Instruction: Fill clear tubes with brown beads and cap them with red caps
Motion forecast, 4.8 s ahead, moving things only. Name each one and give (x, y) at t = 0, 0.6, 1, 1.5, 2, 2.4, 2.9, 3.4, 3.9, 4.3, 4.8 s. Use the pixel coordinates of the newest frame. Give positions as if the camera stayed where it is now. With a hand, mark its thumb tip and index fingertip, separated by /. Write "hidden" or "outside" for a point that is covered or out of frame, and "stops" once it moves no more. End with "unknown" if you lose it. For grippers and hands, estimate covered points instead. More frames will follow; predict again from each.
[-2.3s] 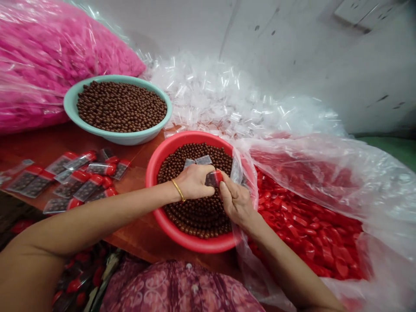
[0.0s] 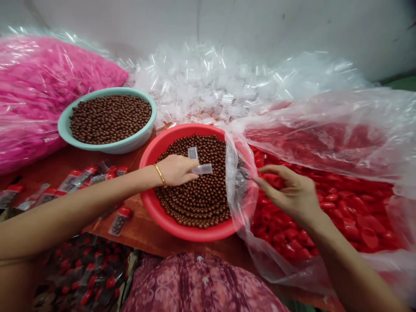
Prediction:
clear plastic tube: (202, 169) (184, 182) (195, 173) (209, 161) (208, 166) (208, 169) (203, 160) (205, 167) (205, 172) (206, 182) (204, 186)
red cap: (270, 179) (203, 133) (253, 161) (257, 169) (230, 159) (227, 158) (223, 156) (213, 158) (209, 165) (215, 179) (214, 184)
clear plastic tube: hidden (183, 144) (161, 171) stops
left hand: (196, 176)/(194, 172) (180, 186)/(179, 184) (212, 175)/(206, 179) (213, 170)/(213, 162) (217, 171)/(214, 170) (217, 175)/(213, 174) (211, 171)/(210, 165) (211, 176)/(211, 171) (215, 179)/(213, 176) (209, 191)/(207, 188) (209, 191)/(204, 189)
right hand: (252, 178)/(255, 172) (192, 137)/(196, 119) (237, 164)/(234, 161) (250, 172)/(249, 168) (220, 165)/(221, 160) (217, 165)/(215, 162) (219, 156)/(215, 153) (215, 162)/(206, 154) (212, 169)/(204, 162) (216, 137)/(191, 138) (245, 141)/(208, 136)

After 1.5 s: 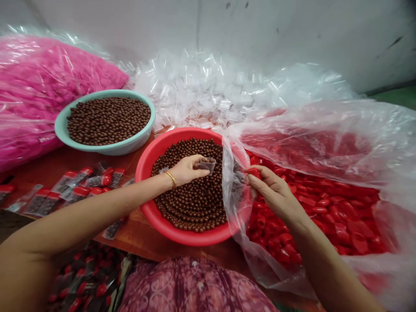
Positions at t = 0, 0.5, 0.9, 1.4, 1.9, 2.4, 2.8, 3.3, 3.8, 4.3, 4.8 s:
clear plastic tube: (207, 165) (205, 170) (205, 173) (201, 164) (202, 171) (202, 176) (203, 185) (201, 190) hidden hidden hidden
red cap: (253, 173) (227, 163) (224, 162) (220, 160) (210, 162) (207, 169) (212, 183) (211, 188) hidden hidden hidden
clear plastic tube: (176, 172) (176, 172) (176, 172) (176, 172) (176, 172) (176, 172) (176, 172) (176, 172) (176, 172) (181, 180) (189, 179)
left hand: (210, 174)/(211, 166) (214, 175)/(211, 174) (214, 179)/(211, 178) (208, 174)/(207, 168) (209, 179)/(208, 175) (212, 183)/(210, 180) (206, 195)/(204, 192) (206, 194)/(201, 193) (109, 171)/(107, 165) (180, 176)/(181, 177) (192, 179)/(183, 183)
right hand: (247, 177)/(245, 173) (218, 169)/(218, 164) (214, 169)/(212, 166) (217, 160)/(213, 157) (212, 166)/(203, 158) (209, 173)/(201, 166) (214, 142)/(189, 142) (242, 147)/(205, 141) (265, 174)/(264, 168) (278, 183)/(278, 177) (278, 185)/(278, 176)

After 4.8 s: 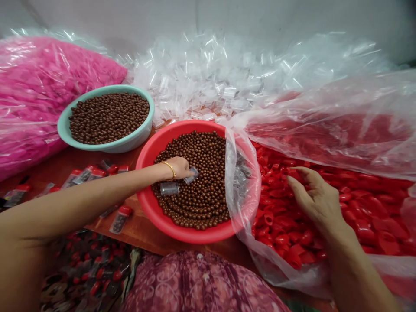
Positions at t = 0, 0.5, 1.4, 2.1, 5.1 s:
clear plastic tube: (191, 175) (209, 159) (197, 159) (198, 162) hidden
red cap: hidden hidden (216, 148) (204, 153) hidden
left hand: (194, 174)/(185, 179) (209, 161)/(206, 158) (205, 166)/(206, 159) (205, 169)/(199, 166) (199, 163)/(195, 164)
right hand: (289, 179)/(289, 169) (287, 178)/(289, 169) (212, 145)/(214, 148) (206, 165)/(197, 142) (296, 185)/(295, 186)

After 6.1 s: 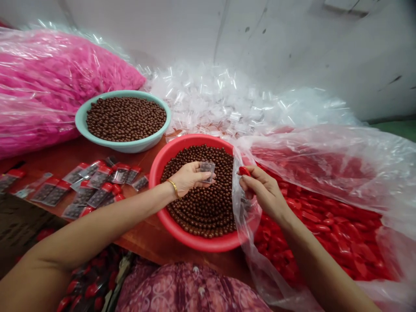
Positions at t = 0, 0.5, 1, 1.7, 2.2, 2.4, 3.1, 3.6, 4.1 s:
clear plastic tube: (207, 172) (210, 169) (215, 179) (213, 177) (209, 175) (209, 172) (205, 177) (216, 191) (215, 188)
red cap: (245, 172) (244, 175) (239, 154) (247, 152) (236, 172) (217, 161) (212, 173) (225, 189) (224, 185)
left hand: (211, 174)/(210, 169) (216, 178)/(214, 170) (226, 186)/(221, 182) (225, 183)/(220, 181) (219, 176)/(219, 173) (219, 174)/(217, 171) (207, 185)/(202, 182) (218, 200)/(214, 196) (218, 196)/(214, 191)
right hand: (241, 177)/(239, 177) (241, 172)/(236, 174) (236, 157)/(235, 157) (236, 156)/(239, 157) (222, 169)/(231, 166) (222, 167)/(223, 160) (217, 184)/(208, 164) (231, 154)/(211, 160) (228, 140)/(199, 143)

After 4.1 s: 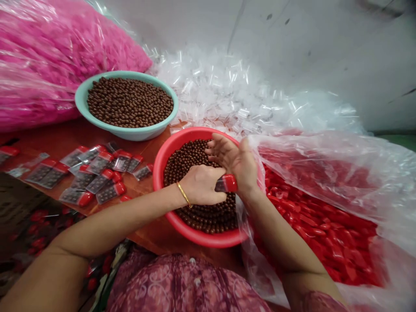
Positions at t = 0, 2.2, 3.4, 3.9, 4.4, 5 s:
bunch of clear plastic tubes: hidden (216, 117) (197, 164) (196, 165) (199, 162) (199, 159)
left hand: (224, 193)/(219, 187) (228, 102)/(226, 111) (187, 173)/(187, 166) (199, 197)/(191, 191) (194, 193)/(197, 183) (204, 189)/(197, 193)
right hand: (242, 136)/(209, 137) (225, 103)/(219, 108) (214, 146)/(210, 146) (204, 163)/(203, 150) (211, 147)/(207, 148) (213, 146)/(211, 150)

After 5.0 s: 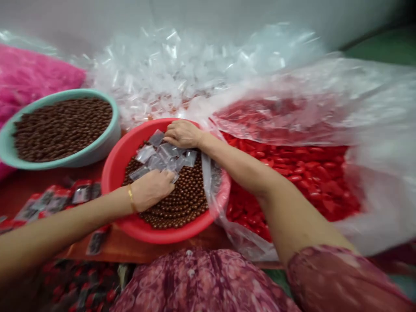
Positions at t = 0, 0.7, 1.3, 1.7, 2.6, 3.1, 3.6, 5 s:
clear plastic tube: (173, 177) (166, 191) (188, 172) (181, 165) (179, 173) (172, 166) (171, 162) (185, 183)
red cap: hidden hidden hidden (269, 133) (200, 159) (189, 158) (187, 159) (194, 180)
left hand: (167, 187)/(166, 193) (163, 191)/(161, 193) (191, 181)/(191, 177) (186, 176)/(187, 167) (187, 178)/(190, 168) (177, 167)/(181, 162) (184, 167)/(179, 159) (188, 192)/(183, 191)
right hand: (162, 140)/(167, 144) (232, 113)/(222, 122) (261, 147)/(254, 144) (267, 144)/(270, 135) (203, 152)/(213, 157) (193, 161)/(194, 158) (185, 172)/(174, 160) (184, 139)/(168, 148)

